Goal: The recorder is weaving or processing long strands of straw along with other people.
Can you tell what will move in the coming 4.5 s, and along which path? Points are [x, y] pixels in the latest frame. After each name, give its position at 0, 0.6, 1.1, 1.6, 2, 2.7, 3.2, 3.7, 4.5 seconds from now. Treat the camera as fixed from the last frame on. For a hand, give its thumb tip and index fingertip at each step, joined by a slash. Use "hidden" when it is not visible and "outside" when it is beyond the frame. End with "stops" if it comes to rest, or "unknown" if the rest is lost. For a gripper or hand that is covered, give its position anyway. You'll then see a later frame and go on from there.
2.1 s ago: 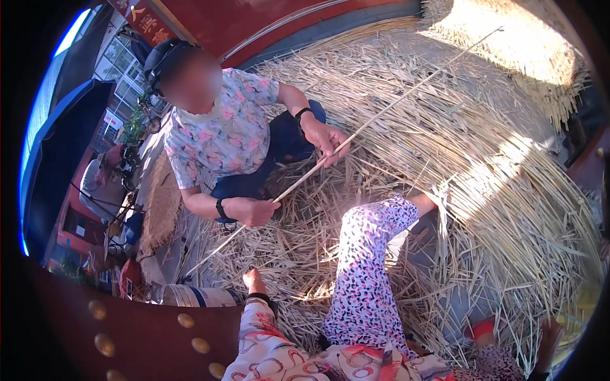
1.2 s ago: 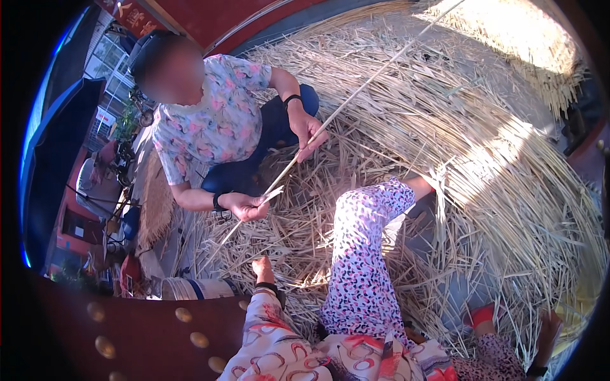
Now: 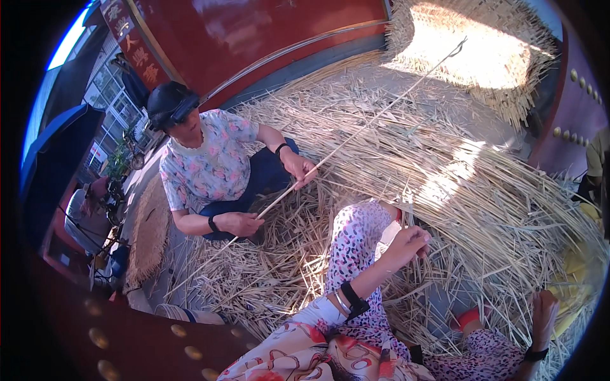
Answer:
long straw stalk: [453, 252] [472, 259] [477, 241] [474, 225] [479, 234] [493, 258] [485, 237] [472, 228] [475, 231]
left hand: [423, 237]/[425, 238] [432, 214]/[442, 226] [447, 193]/[445, 200] [471, 216]/[467, 224] [474, 225]/[472, 231] [478, 232]/[476, 235] [492, 243]/[490, 248] [490, 238]/[488, 243] [482, 230]/[482, 238]
right hand: [535, 295]/[536, 302] [527, 370]/[532, 374] [552, 328]/[551, 336] [519, 269]/[524, 269] [514, 256]/[517, 259] [508, 333]/[515, 317] [510, 281]/[514, 275] [547, 258]/[544, 260] [524, 272]/[525, 279]

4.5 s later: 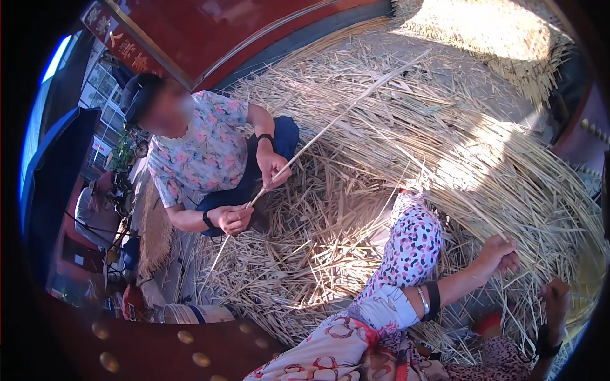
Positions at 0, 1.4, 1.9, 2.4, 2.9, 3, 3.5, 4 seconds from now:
long straw stalk: [502, 236] [516, 269] [510, 271] [501, 256] [504, 262] [505, 263] [504, 248] [505, 250]
left hand: [511, 239]/[509, 247] [510, 250]/[507, 254] [496, 243]/[495, 247] [479, 215]/[479, 219] [505, 257]/[503, 262] [506, 259]/[504, 264] [493, 228]/[494, 238] [508, 248]/[504, 254]
right hand: [545, 288]/[545, 296] [521, 285]/[530, 284] [575, 274]/[575, 273] [521, 290]/[523, 289] [510, 293]/[513, 294] [509, 296]/[513, 295] [521, 302]/[524, 300] [526, 321]/[531, 315]

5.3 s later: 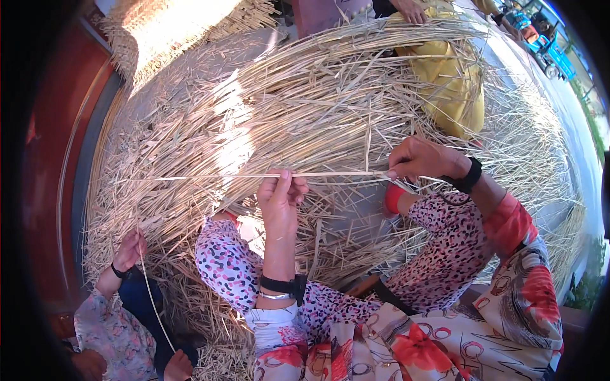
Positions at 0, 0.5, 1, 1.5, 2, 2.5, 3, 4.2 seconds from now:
long straw stalk: [319, 174] [307, 163] [349, 146] [331, 172] [313, 172] [325, 178] [316, 167] [316, 179]
left hand: [281, 170]/[286, 175] [271, 166]/[278, 167] [278, 163]/[291, 168] [291, 169]/[304, 170] [266, 171]/[271, 173] [278, 173]/[293, 174] [269, 173]/[275, 176] [295, 178]/[307, 181]
right hand: [390, 175]/[396, 177] [387, 133]/[395, 145] [512, 74]/[505, 72] [356, 167]/[360, 162] [342, 145]/[356, 146] [349, 149]/[356, 141] [380, 155]/[388, 153] [333, 182]/[332, 175]

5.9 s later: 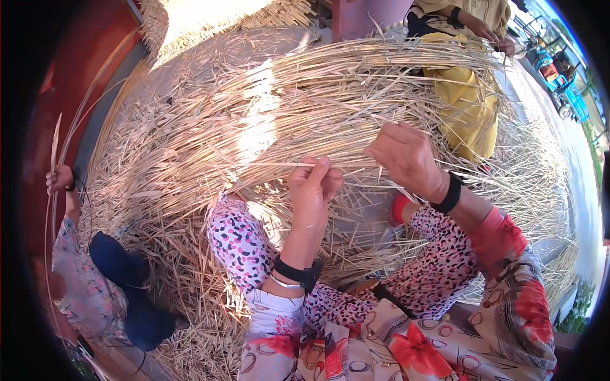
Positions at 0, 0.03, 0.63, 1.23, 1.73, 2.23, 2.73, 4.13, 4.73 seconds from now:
long straw stalk: [329, 164] [325, 166] [380, 182] [400, 197] hidden hidden hidden hidden hidden
long straw stalk with leafy tip: hidden hidden hidden hidden hidden [319, 158] [308, 118] [329, 156] [350, 152]
left hand: [316, 157]/[317, 166] [314, 157]/[315, 166] [358, 165]/[357, 177] [357, 216]/[358, 213] [344, 220]/[343, 211] [336, 216]/[336, 206] [319, 175]/[319, 168] [284, 157]/[290, 160] [324, 152]/[331, 156]
right hand: [374, 151]/[376, 147] [386, 133]/[389, 132] [373, 185]/[375, 182] [444, 136]/[446, 135] [375, 145]/[377, 144] [328, 161]/[327, 158] [299, 118]/[307, 111] [390, 147]/[395, 141] [385, 151]/[385, 150]

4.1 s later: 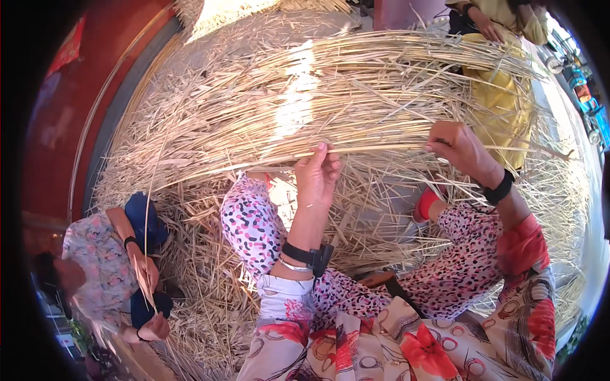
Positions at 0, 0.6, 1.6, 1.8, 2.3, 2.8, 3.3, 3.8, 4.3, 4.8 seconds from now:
long straw stalk with leafy tip: [367, 149] [389, 147] [379, 138] [385, 141] [373, 147] [386, 149] [369, 148] [364, 147] [385, 161] [384, 152]
left hand: [319, 143]/[325, 147] [361, 143]/[369, 148] [353, 145]/[359, 152] [362, 148]/[368, 154] [344, 145]/[354, 148] [359, 149]/[366, 157] [331, 144]/[341, 152] [314, 143]/[320, 149] [350, 148]/[352, 152] [343, 146]/[349, 148]
right hand: [431, 148]/[437, 142] [425, 152]/[425, 150] [467, 93]/[463, 102] [441, 120]/[439, 121] [424, 151]/[434, 155] [437, 152]/[446, 157] [450, 143]/[454, 148] [428, 152]/[431, 151] [405, 162]/[413, 158] [491, 103]/[489, 100]

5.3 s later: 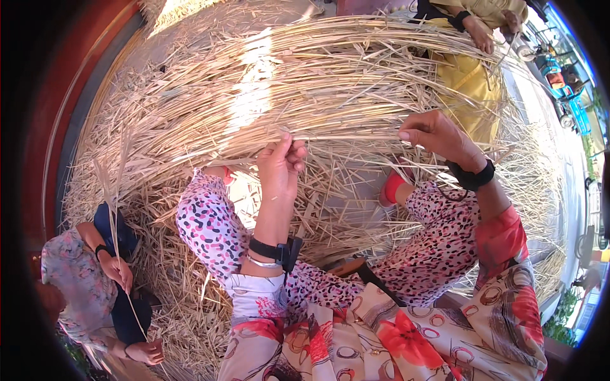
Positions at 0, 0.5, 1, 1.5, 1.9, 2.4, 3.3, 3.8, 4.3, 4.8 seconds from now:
long straw stalk with leafy tip: [338, 138] [335, 135] [348, 134] [334, 139] [334, 141] [337, 148] [321, 131] [322, 131] [348, 145] [334, 133]
left hand: [281, 133]/[288, 140] [298, 130]/[305, 137] [307, 133]/[317, 139] [284, 131]/[288, 139] [298, 137]/[303, 144] [315, 138]/[324, 151] [294, 128]/[302, 140] [289, 126]/[298, 135] [330, 140]/[334, 148] [317, 134]/[324, 139]
right hand: [396, 137]/[398, 137] [376, 109]/[384, 114] [393, 108]/[391, 102] [389, 141]/[396, 140] [406, 91]/[407, 91] [367, 139]/[368, 133] [411, 155]/[406, 146] [402, 141]/[407, 150] [364, 155]/[368, 161] [416, 82]/[413, 92]

